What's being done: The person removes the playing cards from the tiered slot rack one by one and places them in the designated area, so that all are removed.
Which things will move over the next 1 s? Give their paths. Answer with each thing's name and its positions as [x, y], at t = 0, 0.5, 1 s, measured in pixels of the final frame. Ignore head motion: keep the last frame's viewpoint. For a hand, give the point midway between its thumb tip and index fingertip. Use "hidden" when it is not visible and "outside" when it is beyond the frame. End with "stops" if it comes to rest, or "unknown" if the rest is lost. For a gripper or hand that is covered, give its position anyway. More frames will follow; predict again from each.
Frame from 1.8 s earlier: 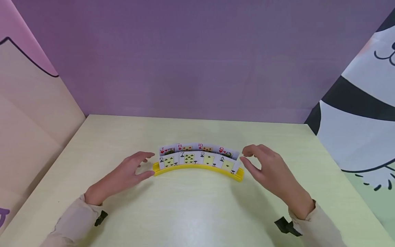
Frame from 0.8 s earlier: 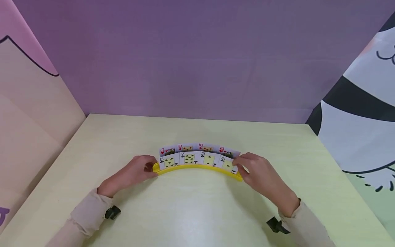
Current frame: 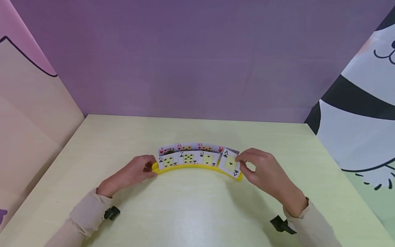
ace of clubs playing card: [231, 163] [244, 142] [250, 122]
right hand: [246, 162] [260, 140] [262, 118]

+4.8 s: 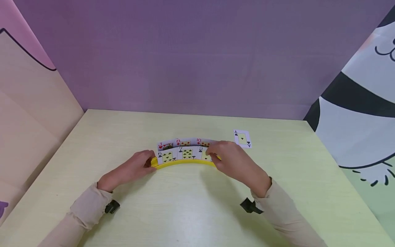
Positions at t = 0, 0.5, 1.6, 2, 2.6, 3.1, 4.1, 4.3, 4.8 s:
two of spades playing card: [206, 154] [207, 157] [210, 157] [218, 150] [237, 131] [253, 124] [262, 130] [261, 133] [260, 139]
right hand: [217, 156] [217, 154] [221, 156] [230, 143] [252, 126] [265, 116] [271, 126] [270, 130] [267, 138]

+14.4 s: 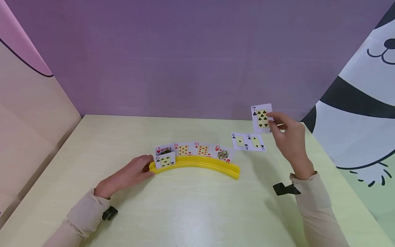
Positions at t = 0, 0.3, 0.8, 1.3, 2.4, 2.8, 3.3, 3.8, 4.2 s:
seven of clubs playing card: [262, 118] [269, 120] [274, 125] [276, 135] [272, 142] stops
right hand: [274, 119] [280, 119] [285, 123] [285, 134] [277, 144] [276, 144] [276, 144] [276, 142] [278, 135]

